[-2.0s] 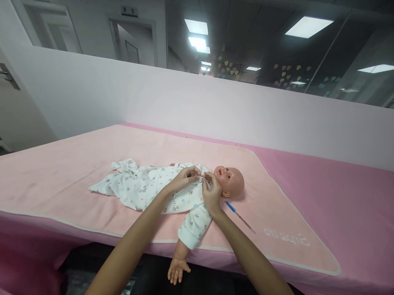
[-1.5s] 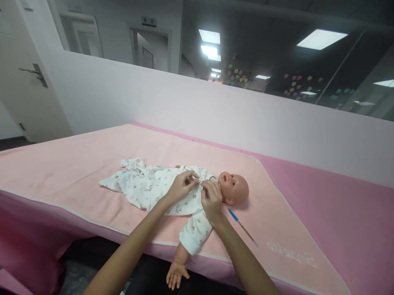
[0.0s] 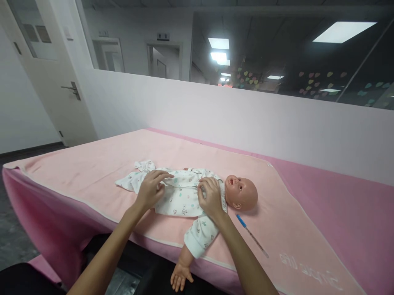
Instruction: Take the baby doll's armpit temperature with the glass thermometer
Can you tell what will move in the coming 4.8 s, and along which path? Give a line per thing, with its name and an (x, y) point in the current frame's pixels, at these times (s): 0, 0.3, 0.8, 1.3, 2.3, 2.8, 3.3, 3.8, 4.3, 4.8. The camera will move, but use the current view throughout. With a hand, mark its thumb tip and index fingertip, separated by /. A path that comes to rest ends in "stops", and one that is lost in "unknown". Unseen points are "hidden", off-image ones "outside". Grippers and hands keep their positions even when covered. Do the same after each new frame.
left hand: (164, 183)/(175, 179) (196, 189)/(199, 184) (195, 189)/(196, 186) (194, 187)/(195, 185) (193, 187)/(196, 186) (194, 186)/(195, 187) stops

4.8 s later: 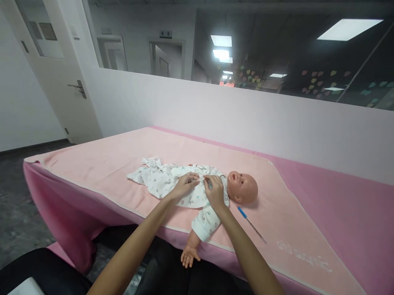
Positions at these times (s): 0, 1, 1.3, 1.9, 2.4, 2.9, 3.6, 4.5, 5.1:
left hand: (200, 180)/(200, 183) (201, 181)/(201, 184) (201, 180)/(201, 184) (201, 181)/(202, 184) (201, 182)/(202, 182) (201, 181)/(200, 183) (202, 184)/(201, 181) (185, 183)/(188, 180) (185, 183)/(187, 183)
right hand: (206, 180)/(203, 179) (206, 181)/(202, 182) (207, 180)/(203, 182) (207, 181)/(203, 182) (207, 182)/(203, 182) (208, 181)/(204, 180) (209, 182)/(205, 180) (191, 182)/(190, 182) (191, 181)/(189, 183)

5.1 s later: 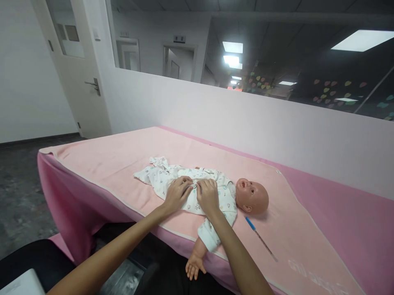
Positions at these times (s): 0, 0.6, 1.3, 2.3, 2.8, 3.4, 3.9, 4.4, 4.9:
glass thermometer with blue end: (260, 238) (260, 238) (260, 238) (260, 238) (260, 238) (260, 238) (266, 235) (262, 237) (263, 247)
left hand: (192, 186)/(194, 187) (190, 183)/(193, 184) (190, 183)/(192, 181) (224, 186)/(227, 187) stops

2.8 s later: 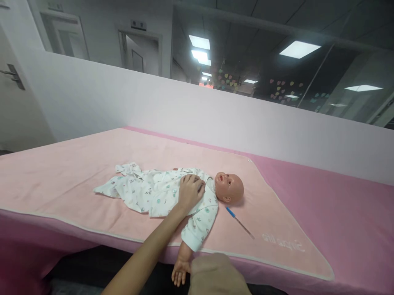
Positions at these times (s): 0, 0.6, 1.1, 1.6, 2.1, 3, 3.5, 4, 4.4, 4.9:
glass thermometer with blue end: (239, 222) (239, 222) (244, 219) (241, 223) (242, 231) (219, 204) (279, 166) (227, 185) (272, 179) (225, 223)

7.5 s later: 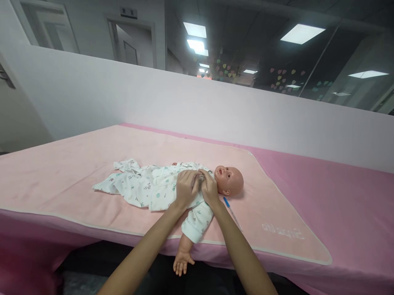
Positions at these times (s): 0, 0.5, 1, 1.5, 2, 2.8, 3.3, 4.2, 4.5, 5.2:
left hand: (197, 177)/(200, 176) (186, 182)/(190, 180) (187, 182)/(189, 182) (187, 180)/(189, 181) (187, 181)/(189, 183) (172, 185)/(175, 186) (170, 183)/(175, 183) (193, 169)/(195, 168) (197, 173)/(198, 176) (196, 179)/(193, 182)
right hand: (205, 180)/(198, 170) (206, 180)/(196, 175) (193, 185)/(188, 181) (191, 183)/(188, 180) (192, 183)/(189, 183) (190, 185)/(188, 185) (174, 185)/(173, 184) (242, 216)/(239, 213) (244, 218)/(241, 218) (241, 221)/(239, 223)

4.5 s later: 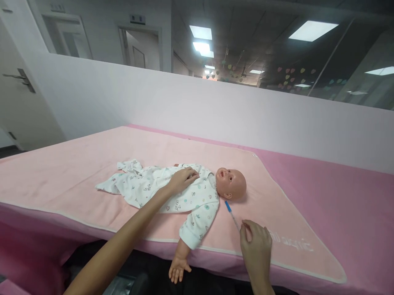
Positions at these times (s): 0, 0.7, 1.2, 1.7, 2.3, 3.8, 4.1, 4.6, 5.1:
left hand: (197, 175)/(198, 179) (196, 181)/(193, 185) (196, 179)/(193, 184) (196, 166)/(192, 170) (195, 158)/(193, 160) (201, 185)/(202, 181) (172, 188)/(188, 181) (198, 162)/(194, 162) (197, 165)/(190, 171)
right hand: (245, 226)/(243, 225) (242, 229)/(240, 230) (243, 229)/(240, 230) (239, 230)/(238, 228) (247, 231)/(245, 232) (210, 177)/(209, 182) (214, 186)/(207, 184) (232, 164)/(228, 169) (230, 167)/(229, 173)

